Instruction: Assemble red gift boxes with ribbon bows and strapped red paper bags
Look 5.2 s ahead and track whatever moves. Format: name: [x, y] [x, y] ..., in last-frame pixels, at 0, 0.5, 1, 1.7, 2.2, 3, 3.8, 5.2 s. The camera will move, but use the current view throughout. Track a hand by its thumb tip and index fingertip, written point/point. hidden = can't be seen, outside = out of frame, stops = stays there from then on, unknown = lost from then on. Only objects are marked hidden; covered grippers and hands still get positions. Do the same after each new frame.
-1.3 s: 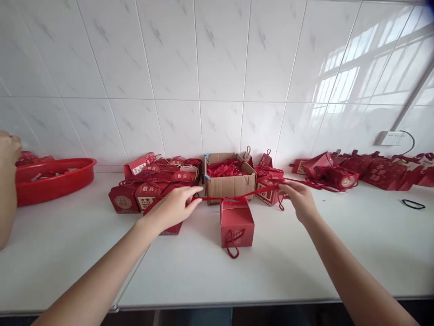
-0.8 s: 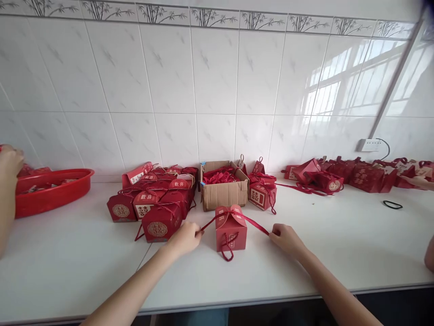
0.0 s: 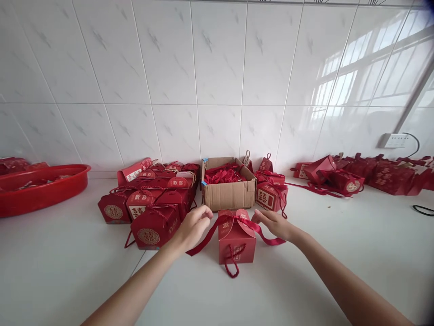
left hand: [207, 221]/[210, 221] [217, 223]/[214, 225] [226, 228]/[221, 233] [224, 228]/[224, 230] [225, 228]/[225, 232] [224, 228]/[224, 228] [222, 229]/[218, 231] [225, 206]/[224, 199]
right hand: [255, 211]/[255, 225] [255, 218]/[262, 238] [246, 228]/[257, 238] [252, 219]/[269, 233] [243, 229]/[259, 238] [243, 230]/[259, 237] [257, 224]/[277, 230] [240, 209]/[235, 208]

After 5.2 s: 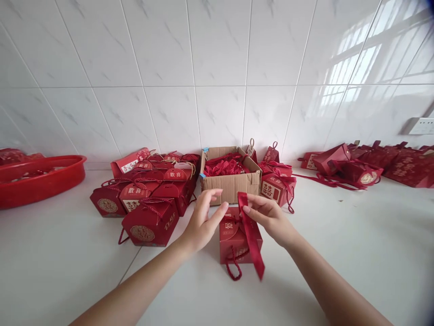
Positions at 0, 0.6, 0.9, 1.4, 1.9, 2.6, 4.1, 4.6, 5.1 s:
red gift box with cord handle: [239, 238] [239, 238] [239, 238] [239, 238] [239, 238] [239, 238] [236, 243] [235, 248] [235, 250]
red satin ribbon: [245, 217] [247, 221] [246, 221] [249, 219] [250, 211] [238, 215] [239, 223] [238, 226] [236, 227]
left hand: [226, 203]/[224, 195] [244, 200]/[240, 203] [230, 205]/[227, 205] [220, 215]/[209, 225] [268, 197]/[264, 193] [234, 215]/[233, 214] [234, 221]/[235, 220] [234, 228]/[233, 227] [231, 225]/[238, 220]
right hand: [243, 207]/[237, 205] [244, 208]/[239, 206] [245, 208]/[244, 214] [251, 206]/[252, 213] [242, 221]/[243, 225] [243, 213]/[251, 215] [238, 214]/[235, 229] [242, 214]/[248, 242] [237, 225]/[236, 227]

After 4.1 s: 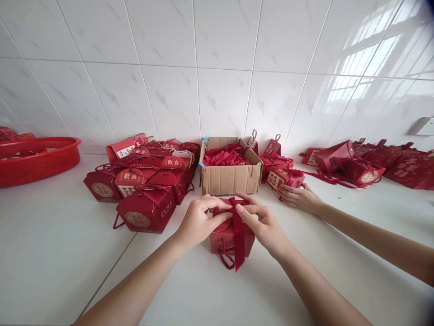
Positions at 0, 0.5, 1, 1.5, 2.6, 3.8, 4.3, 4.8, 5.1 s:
right hand: [237, 205]/[231, 220] [240, 206]/[245, 234] [234, 216]/[233, 218] [238, 217]/[233, 223] [240, 216]/[235, 202] [244, 210]/[238, 199] [248, 214]/[239, 198] [251, 205]/[246, 200] [244, 213]/[233, 196]

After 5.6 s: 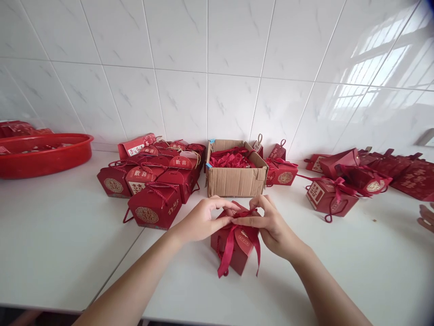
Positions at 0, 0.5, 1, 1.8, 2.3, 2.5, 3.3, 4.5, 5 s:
left hand: [233, 217]/[241, 211] [226, 211]/[233, 216] [235, 214]/[232, 223] [237, 214]/[226, 218] [239, 217]/[233, 216] [240, 216]/[230, 218] [240, 218]/[217, 220] [241, 226]/[211, 218] [236, 212]/[218, 221]
right hand: [256, 217]/[231, 220] [253, 219]/[230, 225] [249, 220]/[230, 227] [256, 214]/[241, 207] [249, 217]/[246, 214] [251, 218]/[243, 215] [254, 208]/[250, 214] [259, 208]/[260, 214] [268, 205]/[259, 209]

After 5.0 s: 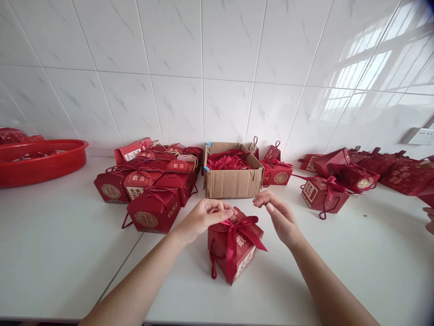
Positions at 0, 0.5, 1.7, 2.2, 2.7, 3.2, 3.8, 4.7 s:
red gift box with cord handle: [234, 246] [232, 248] [261, 234] [276, 195] stops
red satin ribbon: [237, 226] [233, 226] [258, 219] [276, 184] stops
open cardboard box of ribbons: [233, 171] [233, 171] [233, 171] [233, 171] [230, 173] [222, 172] stops
left hand: [234, 213]/[217, 223] [233, 209]/[229, 220] [231, 204]/[234, 206] [221, 195]/[229, 206] [220, 197]/[224, 199] [204, 192]/[204, 190] [207, 204]/[201, 197] [225, 233]/[211, 205]
right hand: [264, 205]/[256, 209] [234, 223]/[233, 227] [262, 215]/[261, 218] [293, 188]/[300, 180] [253, 216]/[250, 216] [259, 217]/[253, 212] [255, 222]/[254, 213] [254, 230]/[255, 213]

